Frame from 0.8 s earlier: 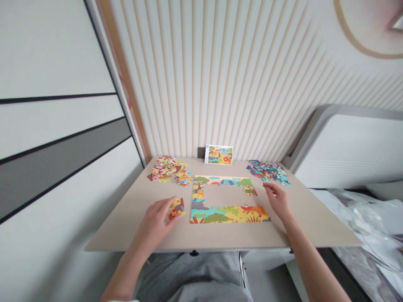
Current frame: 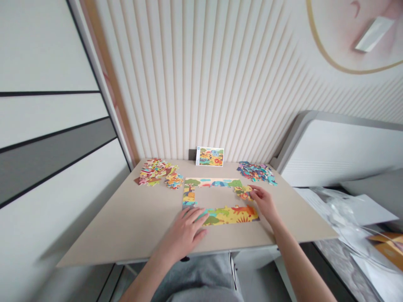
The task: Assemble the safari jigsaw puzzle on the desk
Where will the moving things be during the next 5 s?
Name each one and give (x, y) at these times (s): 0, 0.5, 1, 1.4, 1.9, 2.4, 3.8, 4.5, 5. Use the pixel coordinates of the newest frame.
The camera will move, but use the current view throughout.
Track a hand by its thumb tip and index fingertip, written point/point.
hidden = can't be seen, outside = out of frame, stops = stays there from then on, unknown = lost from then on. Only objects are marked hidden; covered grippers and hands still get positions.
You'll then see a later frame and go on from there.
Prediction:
left hand: (205, 231)/(210, 217) (204, 230)/(211, 221) (205, 229)/(211, 221) (205, 229)/(211, 221) (205, 228)/(211, 221) (204, 228)/(211, 222) (206, 198)/(201, 184) (202, 199)/(198, 185) (194, 188)/(195, 179)
right hand: (249, 193)/(247, 188) (249, 197)/(246, 194) (249, 198)/(246, 194) (249, 199)/(244, 196) (247, 203)/(242, 200) (245, 203)/(241, 201) (231, 192)/(232, 182) (236, 187)/(234, 182) (239, 186)/(235, 182)

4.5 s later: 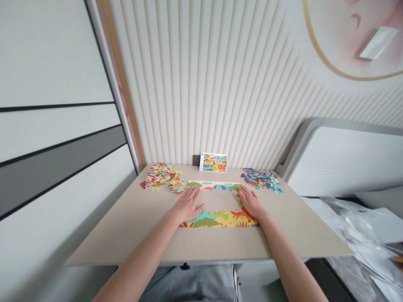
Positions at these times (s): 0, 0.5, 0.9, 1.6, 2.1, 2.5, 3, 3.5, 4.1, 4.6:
orange and yellow puzzle piece: hidden hidden (178, 182) (185, 181) (201, 186) (205, 188) (209, 197) (202, 205) (199, 195) (197, 194)
left hand: (204, 204)/(201, 190) (197, 193)/(198, 184) (177, 187)/(174, 179) (187, 184)/(183, 174) (198, 194)/(197, 182) (199, 195)/(200, 184) (189, 188)/(194, 184) (192, 194)/(197, 189) (189, 194)/(195, 190) (192, 196)/(198, 195)
right hand: (240, 194)/(237, 188) (243, 193)/(239, 188) (250, 190)/(244, 186) (252, 189)/(247, 185) (246, 190)/(242, 187) (209, 188)/(207, 182) (213, 195)/(213, 189) (207, 202)/(208, 198) (206, 192)/(207, 188) (204, 191)/(206, 189)

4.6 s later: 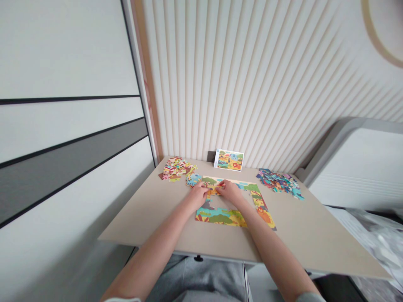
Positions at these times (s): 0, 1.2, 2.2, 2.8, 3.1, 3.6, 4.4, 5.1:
light blue puzzle piece: (194, 179) (197, 179) (209, 176) (226, 180) (222, 184) (222, 184) (233, 179) (245, 184)
left hand: (206, 192)/(212, 192) (197, 182)/(194, 175) (207, 183)/(205, 172) (213, 188)/(216, 178) (211, 186)/(216, 181) (215, 190)/(216, 190) (209, 186)/(213, 185) (211, 191)/(215, 192)
right hand: (218, 189)/(220, 187) (227, 186)/(226, 194) (224, 187)/(221, 190) (225, 185)/(223, 184) (224, 186)/(221, 186) (229, 183)/(225, 179) (239, 178)/(236, 174) (249, 182)/(247, 180)

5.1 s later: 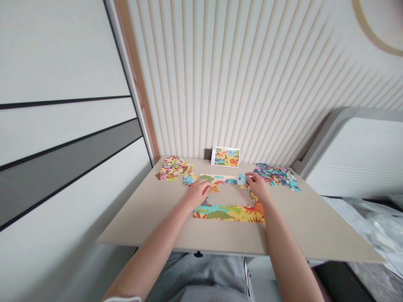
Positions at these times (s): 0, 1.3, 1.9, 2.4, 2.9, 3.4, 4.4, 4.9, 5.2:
light blue puzzle piece: (241, 179) (243, 186) stops
left hand: (208, 188)/(213, 188) (209, 189)/(212, 190) (209, 189)/(213, 189) (209, 189)/(213, 190) (209, 190)/(213, 191) (210, 190)/(213, 191) (206, 188)/(209, 187) (192, 182)/(186, 172) (190, 183)/(189, 173)
right hand: (246, 177)/(244, 175) (243, 188)/(243, 188) (251, 187)/(246, 184) (246, 190)/(245, 187) (244, 190)/(244, 186) (244, 190)/(246, 185) (246, 189)/(246, 185) (247, 185)/(245, 182) (247, 184)/(245, 182)

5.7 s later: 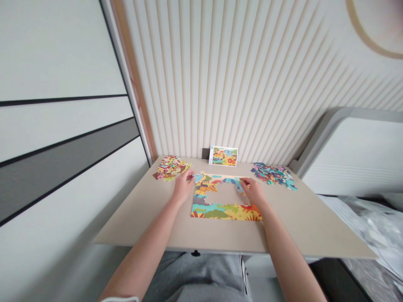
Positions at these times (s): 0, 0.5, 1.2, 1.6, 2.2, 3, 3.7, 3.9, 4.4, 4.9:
blue elephant puzzle piece: (198, 178) (214, 195) (234, 186) (230, 186) (230, 187) (230, 186) (230, 186) hidden hidden hidden
gray and turquoise puzzle piece: hidden (188, 178) (188, 178) (188, 178) (188, 178) (191, 176) (193, 174) (206, 176) (221, 183) (230, 185)
left hand: (194, 178)/(195, 172) (213, 189)/(213, 182) (209, 190)/(213, 190) (209, 191)/(213, 191) (209, 192)/(213, 193) (197, 181)/(199, 178) (196, 180)/(192, 168) (208, 185)/(205, 170) (215, 193)/(217, 179) (207, 187)/(212, 183)
right hand: (242, 182)/(239, 180) (220, 195)/(217, 192) (238, 184)/(239, 186) (233, 189)/(236, 191) (230, 191)/(232, 190) (239, 188)/(237, 187) (237, 185)/(234, 184) (229, 187)/(225, 187) (228, 183)/(226, 187) (235, 178)/(233, 176)

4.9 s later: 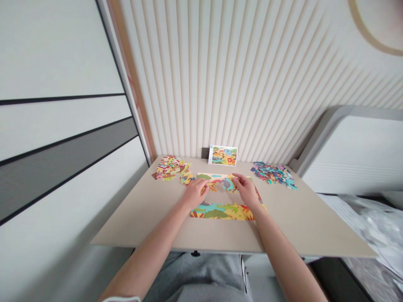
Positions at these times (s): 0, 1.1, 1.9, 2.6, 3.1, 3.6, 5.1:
gray and turquoise puzzle piece: (229, 185) (210, 200) stops
yellow patterned puzzle piece: (187, 179) (187, 179) (187, 179) (188, 178) (197, 177) (215, 183) (228, 184)
left hand: (207, 187)/(212, 183) (199, 185)/(203, 182) (200, 187)/(203, 183) (189, 183)/(185, 175) (199, 181)/(196, 170) (213, 194)/(214, 178) (191, 181)/(192, 176)
right hand: (235, 178)/(233, 176) (216, 190)/(214, 188) (211, 195)/(208, 191) (218, 195)/(214, 196) (221, 192)/(217, 193) (220, 189)/(219, 193) (234, 179)/(230, 178)

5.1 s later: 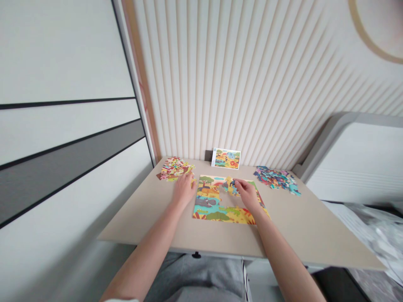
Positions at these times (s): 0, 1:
left hand: (194, 183)/(195, 177) (192, 194)/(190, 191)

